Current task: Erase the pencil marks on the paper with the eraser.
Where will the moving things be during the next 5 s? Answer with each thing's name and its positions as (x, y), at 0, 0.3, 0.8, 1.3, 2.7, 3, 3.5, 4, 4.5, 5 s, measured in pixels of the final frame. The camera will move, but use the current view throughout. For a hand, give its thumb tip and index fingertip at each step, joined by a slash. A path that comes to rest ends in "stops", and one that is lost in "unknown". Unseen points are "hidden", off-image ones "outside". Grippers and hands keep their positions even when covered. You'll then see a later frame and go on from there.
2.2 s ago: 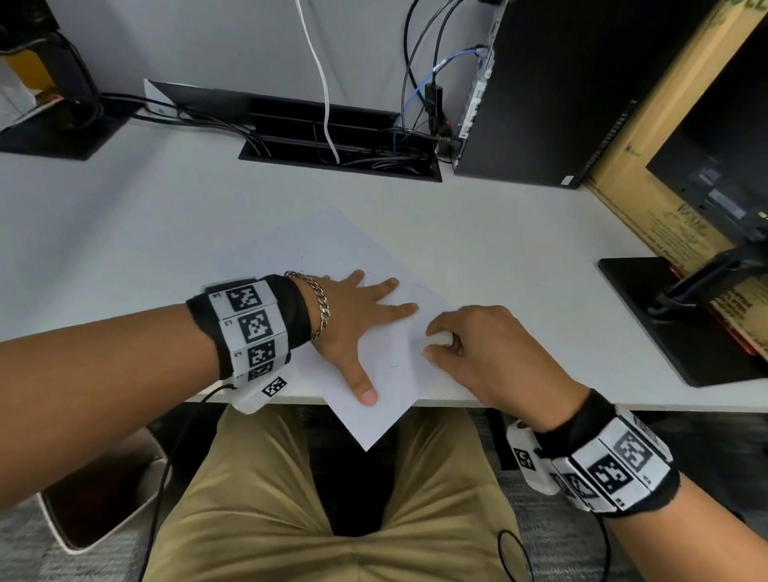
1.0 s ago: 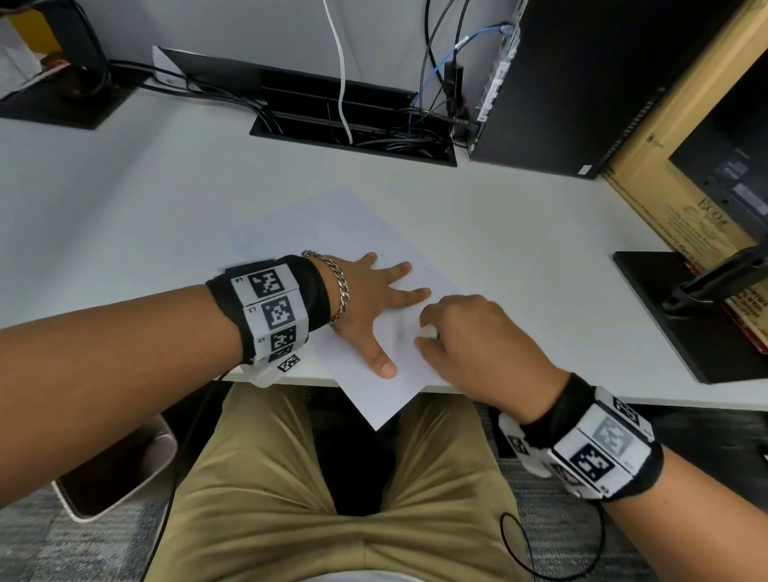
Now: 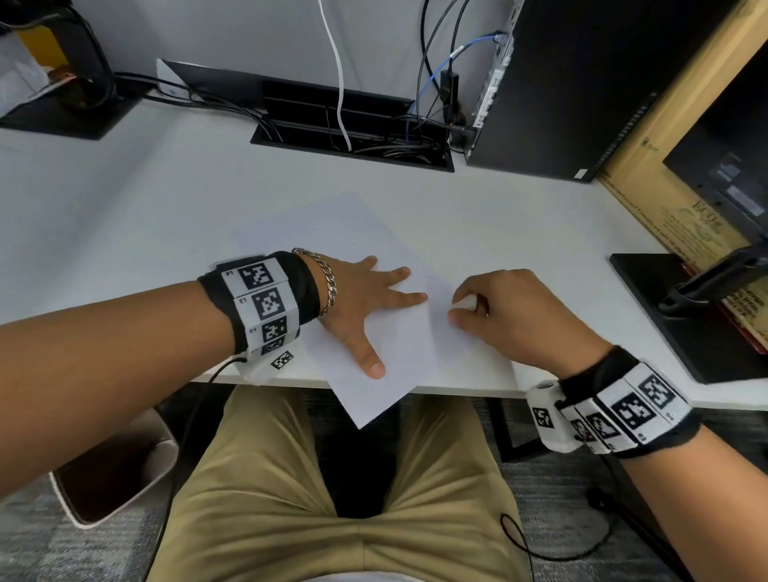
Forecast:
white sheet of paper: (356, 295) (359, 296) (358, 298) (358, 296) (394, 297) stops
white eraser: (464, 305) (450, 350) (409, 354) (420, 333) (425, 356) (380, 345) (395, 352) (381, 340) (422, 344) (402, 339)
left hand: (378, 377)/(421, 292) (367, 380)/(417, 292) (367, 382)/(417, 294) (366, 384)/(418, 294) (362, 366)/(406, 288) (357, 376)/(414, 300) (354, 377)/(408, 295) (370, 379)/(415, 297) (376, 384)/(399, 279) (376, 382)/(401, 277)
right hand: (451, 311)/(452, 307) (438, 354)/(434, 342) (399, 358)/(399, 349) (414, 337)/(412, 324) (419, 363)/(408, 354) (383, 350)/(369, 346) (403, 349)/(385, 351) (390, 346)/(372, 348) (418, 348)/(403, 334) (398, 342)/(383, 333)

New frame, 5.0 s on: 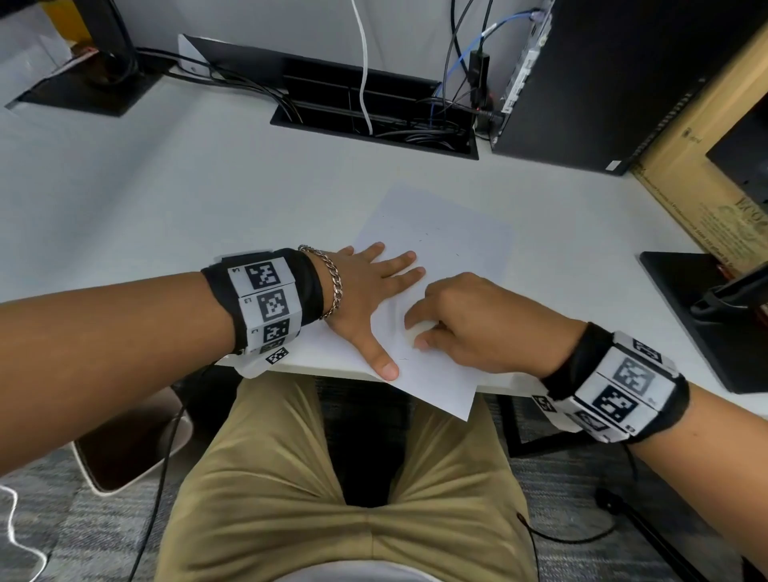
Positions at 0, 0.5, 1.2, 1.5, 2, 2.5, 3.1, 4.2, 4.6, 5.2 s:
white sheet of paper: (414, 290) (414, 289) (413, 289) (414, 288) (411, 284) (404, 284) stops
white eraser: (419, 331) (419, 307) (424, 310) (432, 343) (481, 346) (483, 344) (445, 327) (440, 357) (446, 344) (450, 358)
left hand: (391, 374)/(420, 268) (390, 375)/(419, 273) (390, 376)/(419, 272) (391, 376)/(419, 269) (403, 373)/(412, 267) (411, 375)/(438, 276) stops
right hand: (415, 335)/(399, 324) (415, 309)/(402, 294) (415, 322)/(404, 308) (425, 353)/(413, 339) (469, 352)/(463, 336) (474, 349)/(464, 335) (439, 334)/(430, 319) (433, 365)/(422, 348) (438, 352)/(428, 340) (443, 362)/(434, 347)

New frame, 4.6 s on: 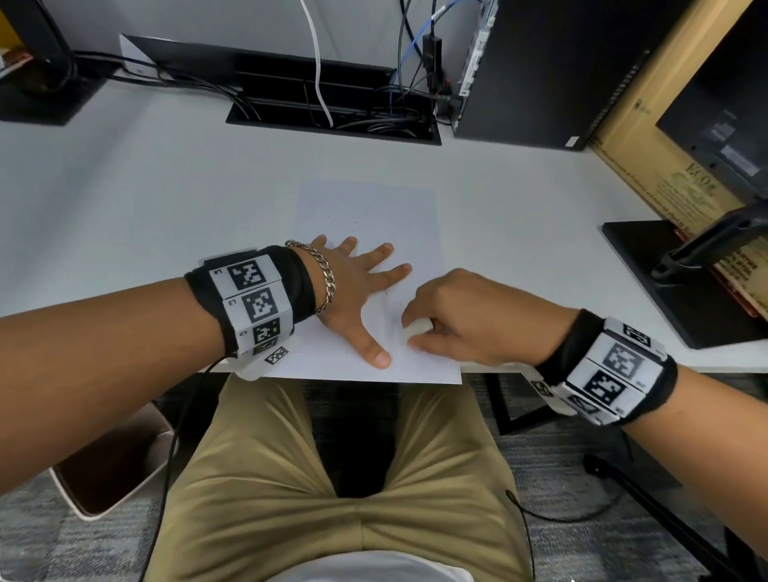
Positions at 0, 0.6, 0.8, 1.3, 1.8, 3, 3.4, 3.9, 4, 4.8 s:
white sheet of paper: (367, 274) (368, 272) (357, 276) (329, 318) stops
white eraser: (418, 329) (423, 341) (458, 306) (449, 316) (421, 273) (429, 256) (457, 311) (443, 303) (430, 319) (449, 296)
left hand: (387, 365)/(407, 265) (389, 365)/(407, 264) (405, 345)/(397, 252) (384, 337)/(359, 268) (406, 342)/(381, 244) (406, 344)/(381, 244) (403, 352)/(393, 254) (422, 362)/(413, 264) stops
right hand: (410, 337)/(400, 327) (416, 346)/(406, 332) (445, 314)/(440, 298) (441, 319)/(431, 306) (413, 277)/(412, 267) (419, 263)/(422, 262) (446, 315)/(444, 305) (432, 305)/(429, 295) (425, 321)/(428, 321) (437, 301)/(433, 287)

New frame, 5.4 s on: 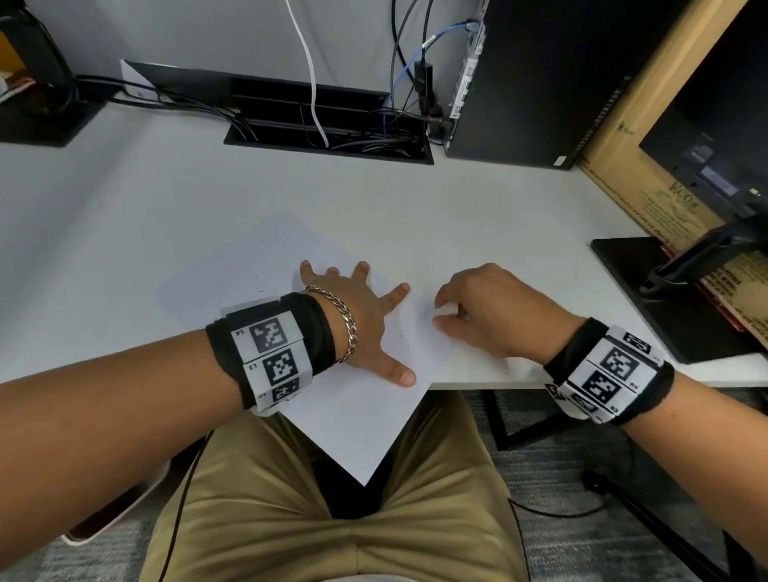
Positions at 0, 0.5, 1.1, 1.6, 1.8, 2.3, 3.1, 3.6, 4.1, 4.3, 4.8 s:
white sheet of paper: (322, 332) (315, 325) (319, 297) (322, 293) (321, 293) (321, 294) (322, 288) stops
white eraser: (445, 311) (451, 326) (429, 344) (416, 320) (424, 340) (419, 316) (418, 323) (417, 316) (407, 311) (411, 299) (421, 342)
left hand: (420, 376)/(409, 279) (403, 381)/(407, 285) (387, 380)/(389, 275) (394, 372)/(394, 274) (394, 373)/(394, 273) (395, 373)/(394, 272) (402, 371)/(400, 272) (403, 372)/(401, 272) (401, 370)/(397, 267) stops
right hand: (436, 315)/(432, 301) (441, 335)/(435, 322) (418, 353)/(407, 335) (408, 328)/(396, 314) (416, 348)/(403, 335) (410, 325)/(400, 311) (410, 333)/(399, 315) (409, 324)/(398, 312) (400, 318)/(392, 311) (400, 306)/(393, 295) (413, 350)/(403, 337)

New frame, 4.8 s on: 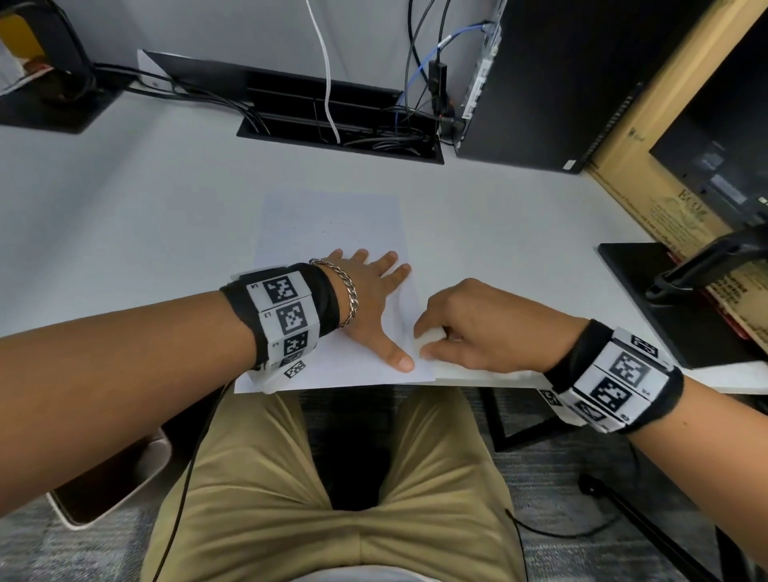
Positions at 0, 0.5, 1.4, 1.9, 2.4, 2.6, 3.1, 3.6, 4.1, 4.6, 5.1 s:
white eraser: (430, 337) (425, 316) (414, 336) (401, 343) (401, 324) (395, 335) (455, 318) (439, 329) (415, 340) (386, 347) (403, 335)
left hand: (410, 366)/(407, 263) (411, 365)/(406, 265) (357, 366)/(407, 285) (357, 367)/(407, 285) (356, 367)/(408, 286) (357, 367)/(409, 286) (331, 279)/(363, 246) (330, 278)/(306, 284) (344, 303)/(353, 290) (338, 365)/(389, 315) (340, 367)/(392, 314)
right hand: (422, 345)/(411, 332) (416, 322)/(406, 307) (407, 342)/(400, 332) (396, 350)/(408, 352) (394, 331)/(405, 336) (389, 342)/(403, 350) (443, 322)/(439, 309) (427, 334)/(423, 318) (404, 342)/(396, 328) (375, 349)/(370, 334) (391, 336)/(389, 324)

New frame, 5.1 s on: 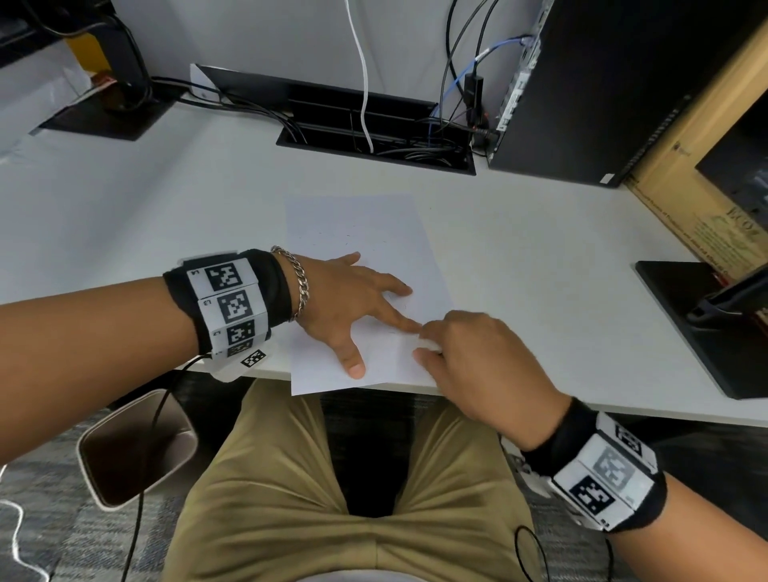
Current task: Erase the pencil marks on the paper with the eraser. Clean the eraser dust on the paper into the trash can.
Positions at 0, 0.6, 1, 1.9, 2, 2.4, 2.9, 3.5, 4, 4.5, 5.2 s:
white sheet of paper: (370, 286) (372, 290) (372, 290) (370, 289) (369, 287) (370, 300) (355, 323) (326, 380) (245, 436) (150, 507) (169, 432)
white eraser: (430, 344) (446, 335) (500, 301) (496, 320) (496, 320) (496, 320) (496, 320) (496, 320) (496, 320) (496, 320) hidden
left hand: (365, 373)/(419, 323) (375, 296)/(390, 301) (354, 278)/(352, 287) (323, 211)/(317, 182) (320, 212)/(314, 183) (312, 207)/(301, 197) (247, 255)/(244, 257) (169, 354)/(173, 333) (49, 427)/(73, 407) outside (39, 462)/(40, 450)
right hand: (418, 344)/(416, 333) (434, 339)/(429, 324) (485, 303)/(490, 293) (394, 393)/(386, 365) (398, 387)/(391, 369) (422, 395)/(400, 372) (478, 376)/(459, 368) (446, 402)/(466, 379) (375, 454)/(360, 418) (283, 502)/(268, 472) (253, 424)/(243, 420)

